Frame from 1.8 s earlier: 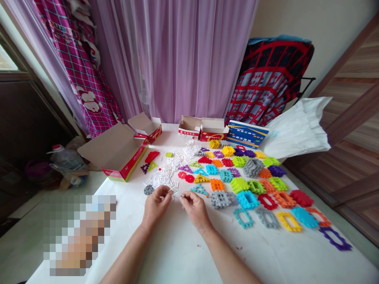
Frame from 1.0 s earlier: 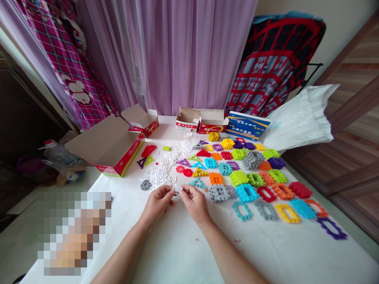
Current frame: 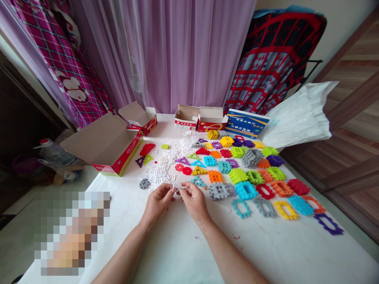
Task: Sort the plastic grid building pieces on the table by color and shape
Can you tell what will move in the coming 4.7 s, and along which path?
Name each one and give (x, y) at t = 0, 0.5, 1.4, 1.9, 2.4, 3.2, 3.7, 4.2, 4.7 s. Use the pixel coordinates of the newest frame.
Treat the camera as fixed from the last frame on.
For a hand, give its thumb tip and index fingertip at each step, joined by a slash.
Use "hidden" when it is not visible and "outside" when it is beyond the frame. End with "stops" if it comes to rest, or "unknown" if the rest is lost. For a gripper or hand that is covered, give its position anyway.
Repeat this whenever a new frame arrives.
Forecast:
left hand: (177, 188)/(174, 191) (175, 191)/(174, 190) (176, 189)/(177, 188) (180, 193)/(183, 187) (180, 193)/(182, 185) (174, 175)/(174, 172) (180, 181)/(176, 183) (181, 185)/(179, 187) (180, 191)/(181, 182)
right hand: (180, 189)/(179, 186) (182, 193)/(181, 195) (196, 207)/(191, 204) (197, 213)/(192, 213) (198, 213)/(193, 213) (199, 212)/(196, 210) (284, 180)/(271, 177) (272, 181)/(259, 181) (269, 182)/(258, 182)

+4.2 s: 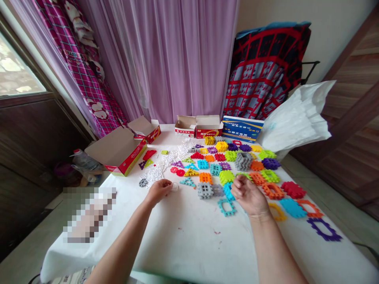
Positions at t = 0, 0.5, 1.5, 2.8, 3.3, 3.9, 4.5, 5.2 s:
left hand: (173, 185)/(172, 187) (171, 190)/(174, 183) (173, 192)/(175, 186) (176, 146)/(176, 144) (183, 146)/(182, 144) (174, 137)/(175, 139) (173, 145)/(171, 145) (149, 154)/(152, 158)
right hand: (245, 179)/(236, 180) (242, 180)/(235, 180) (237, 185)/(227, 185) (231, 159)/(227, 164) (245, 136)/(240, 142) (244, 136)/(240, 142) (235, 138)/(233, 143) (187, 144)/(183, 141)

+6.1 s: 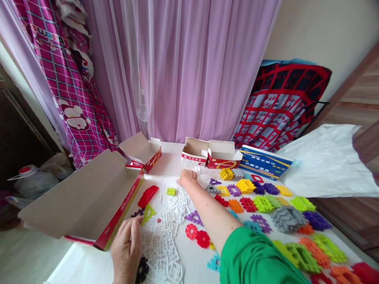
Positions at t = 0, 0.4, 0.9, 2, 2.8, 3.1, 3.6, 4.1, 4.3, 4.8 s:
left hand: (137, 223)/(143, 220) (139, 223)/(143, 220) (139, 216)/(142, 215) (140, 211)/(143, 211) stops

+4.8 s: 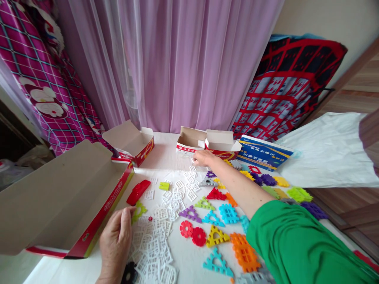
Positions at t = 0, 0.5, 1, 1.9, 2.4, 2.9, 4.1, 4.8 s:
white plastic grid piece: (195, 162) (193, 166) (194, 161) (196, 165) (197, 165) (210, 165) hidden hidden
right hand: (196, 163)/(195, 163) (193, 169)/(193, 168) (196, 164)/(193, 161) (201, 166)/(192, 164) (200, 169)/(198, 165) (214, 167)/(212, 164) (195, 165)/(197, 162) (203, 167)/(200, 164)

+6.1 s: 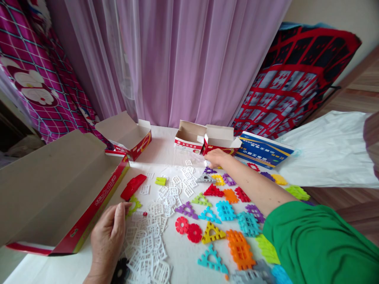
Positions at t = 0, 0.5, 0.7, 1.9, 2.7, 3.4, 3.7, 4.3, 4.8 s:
white plastic grid piece: hidden hidden hidden hidden hidden hidden (182, 168) (196, 163) (196, 163)
right hand: (210, 167)/(208, 162) (202, 165)/(198, 162) (193, 173)/(194, 169) (190, 172)/(186, 167) (194, 163)/(186, 159) (184, 169)/(187, 168) (182, 168)/(185, 165) (192, 162)/(195, 156) (192, 163)/(193, 159)

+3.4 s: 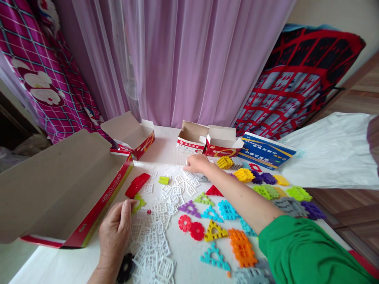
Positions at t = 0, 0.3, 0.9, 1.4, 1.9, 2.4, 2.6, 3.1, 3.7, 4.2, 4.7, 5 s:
white plastic grid piece: hidden (185, 167) (198, 163) (198, 163) hidden hidden hidden (198, 161) (199, 162) (199, 162) (195, 169) hidden
right hand: (186, 168)/(189, 167) (185, 168)/(188, 164) (194, 161)/(198, 156) (194, 162)/(195, 159) (189, 175)/(190, 169) (193, 163)/(188, 162) (187, 170)/(192, 167) (201, 162)/(199, 158) (200, 166)/(199, 161) (201, 165)/(199, 159) (196, 178)/(193, 174) (193, 179)/(188, 179)

